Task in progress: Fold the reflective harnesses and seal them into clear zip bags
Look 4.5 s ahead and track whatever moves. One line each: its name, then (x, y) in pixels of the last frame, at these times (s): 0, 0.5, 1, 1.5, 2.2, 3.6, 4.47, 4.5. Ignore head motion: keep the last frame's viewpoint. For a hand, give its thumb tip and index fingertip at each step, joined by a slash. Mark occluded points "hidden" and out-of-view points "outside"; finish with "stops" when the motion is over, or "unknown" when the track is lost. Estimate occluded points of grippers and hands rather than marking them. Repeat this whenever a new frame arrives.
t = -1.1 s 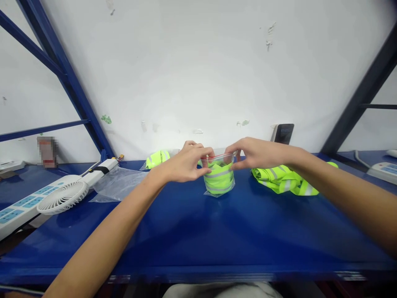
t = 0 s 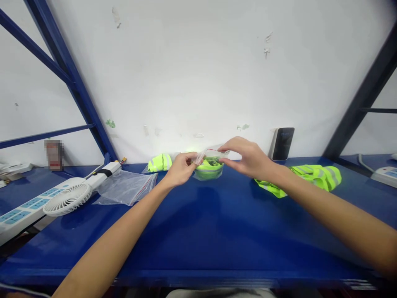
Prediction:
zip bag with folded reflective harness: (209, 165) (210, 179) stops
left hand: (205, 160)/(207, 159) (203, 187)/(208, 184) (210, 192)/(211, 190) (210, 192)/(210, 194) (213, 195)/(215, 195) (214, 193)/(212, 196) (215, 195)/(214, 196) (216, 196)/(214, 195)
right hand: (222, 160)/(219, 155) (232, 184)/(225, 185) (220, 191)/(218, 192) (222, 188)/(218, 187) (220, 193)/(219, 195) stops

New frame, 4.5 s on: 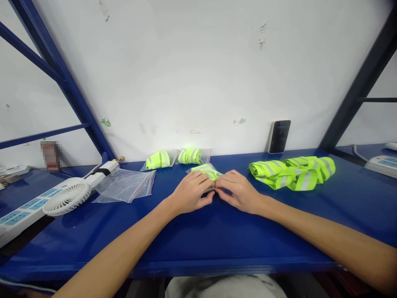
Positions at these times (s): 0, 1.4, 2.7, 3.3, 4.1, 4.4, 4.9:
left hand: (212, 190)/(211, 190) (211, 188)/(211, 188) (204, 184)/(203, 186) (210, 186)/(209, 186) (212, 188)/(211, 189) (213, 189)/(212, 189) (213, 184)/(211, 186)
right hand: (218, 189)/(216, 191) (216, 187)/(217, 189) (221, 181)/(221, 182) (220, 185)/(221, 187) (218, 188)/(218, 189) (218, 188)/(219, 191) (218, 183)/(221, 186)

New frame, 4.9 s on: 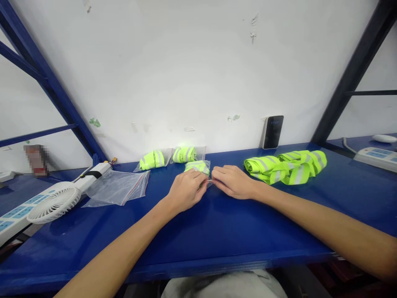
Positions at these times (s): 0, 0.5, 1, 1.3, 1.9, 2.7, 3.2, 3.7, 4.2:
zip bag with folded reflective harness: (198, 169) (202, 169) (208, 163) (246, 156) (237, 153) (222, 154) stops
empty clear zip bag: (120, 188) (120, 188) (120, 188) (120, 188) (126, 183) (158, 187) (155, 190) (152, 195) (152, 195)
neon reflective harness with black buckle: (276, 168) (276, 168) (276, 168) (276, 168) (276, 168) (276, 168) (261, 170) (225, 181) (228, 178)
left hand: (207, 182)/(206, 184) (200, 176)/(198, 177) (187, 170)/(185, 173) (173, 160)/(169, 168) (135, 190)/(130, 188) (182, 199)/(177, 194) (179, 204)/(178, 198) (200, 180)/(206, 179) (220, 186)/(225, 172)
right hand: (213, 181)/(216, 183) (218, 171)/(221, 174) (232, 151)/(235, 155) (255, 131)/(255, 131) (252, 118)/(248, 116) (228, 160)/(217, 153) (246, 172)/(237, 161) (218, 173)/(213, 162) (223, 159)/(223, 154)

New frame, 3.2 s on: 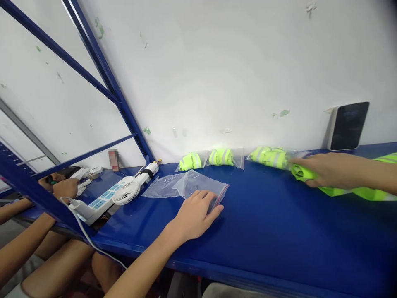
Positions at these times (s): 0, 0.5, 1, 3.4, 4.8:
zip bag with folded reflective harness: (270, 157) (270, 157) (268, 154) (261, 157) (261, 157)
empty clear zip bag: (202, 189) (202, 204) stops
neon reflective harness with black buckle: (332, 178) (285, 186) (290, 184) (235, 191) (263, 124)
left hand: (221, 206)/(218, 200) (243, 184)/(249, 183) (269, 193)/(274, 177) (228, 157)/(223, 156) (238, 167)/(245, 158)
right hand: (304, 179)/(288, 164) (266, 178)/(257, 165) (269, 162)/(267, 156) unknown

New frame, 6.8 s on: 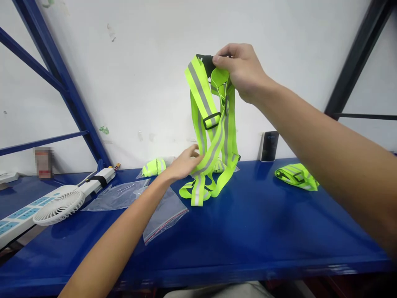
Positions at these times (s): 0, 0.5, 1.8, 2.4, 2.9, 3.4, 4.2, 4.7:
neon reflective harness with black buckle: (212, 128) (211, 145) (205, 144) (218, 142) (220, 153) (217, 156) (211, 159) (215, 134)
left hand: (207, 158)/(205, 154) (201, 115)/(200, 115) (154, 117)/(148, 116) (157, 152)/(162, 157) (173, 163)/(167, 164) (193, 178)/(199, 181) (166, 151)/(176, 164) (149, 151)/(146, 153)
right hand: (209, 57)/(218, 64) (211, 84)/(216, 91) (254, 108)/(254, 110) (273, 77)/(272, 74) (238, 101)/(237, 101) (226, 104)/(226, 107) (240, 116)/(241, 114) (275, 104)/(279, 103)

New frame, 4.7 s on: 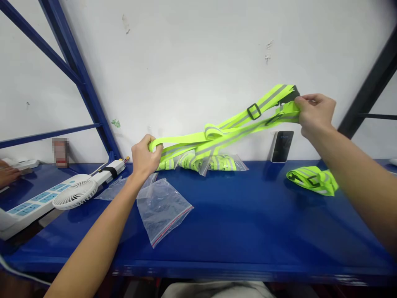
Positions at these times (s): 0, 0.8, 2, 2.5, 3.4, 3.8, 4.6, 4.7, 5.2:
neon reflective harness with black buckle: (226, 131) (239, 147) (269, 129) (251, 147) (238, 126) (222, 150) (228, 150) (224, 152) (220, 157)
left hand: (159, 145)/(156, 146) (195, 170)/(193, 157) (211, 191)/(222, 182) (210, 188)/(221, 183) (202, 165)/(209, 161) (188, 135)/(182, 130) (229, 146)/(221, 119) (232, 132)/(219, 101) (221, 114)/(217, 110)
right hand: (293, 101)/(297, 100) (268, 89)/(269, 90) (335, 76)/(333, 70) (282, 78)/(283, 79) (271, 61)/(272, 65) (257, 106)/(257, 102) (247, 108)/(247, 101) (243, 109)/(238, 101) (231, 113)/(225, 96)

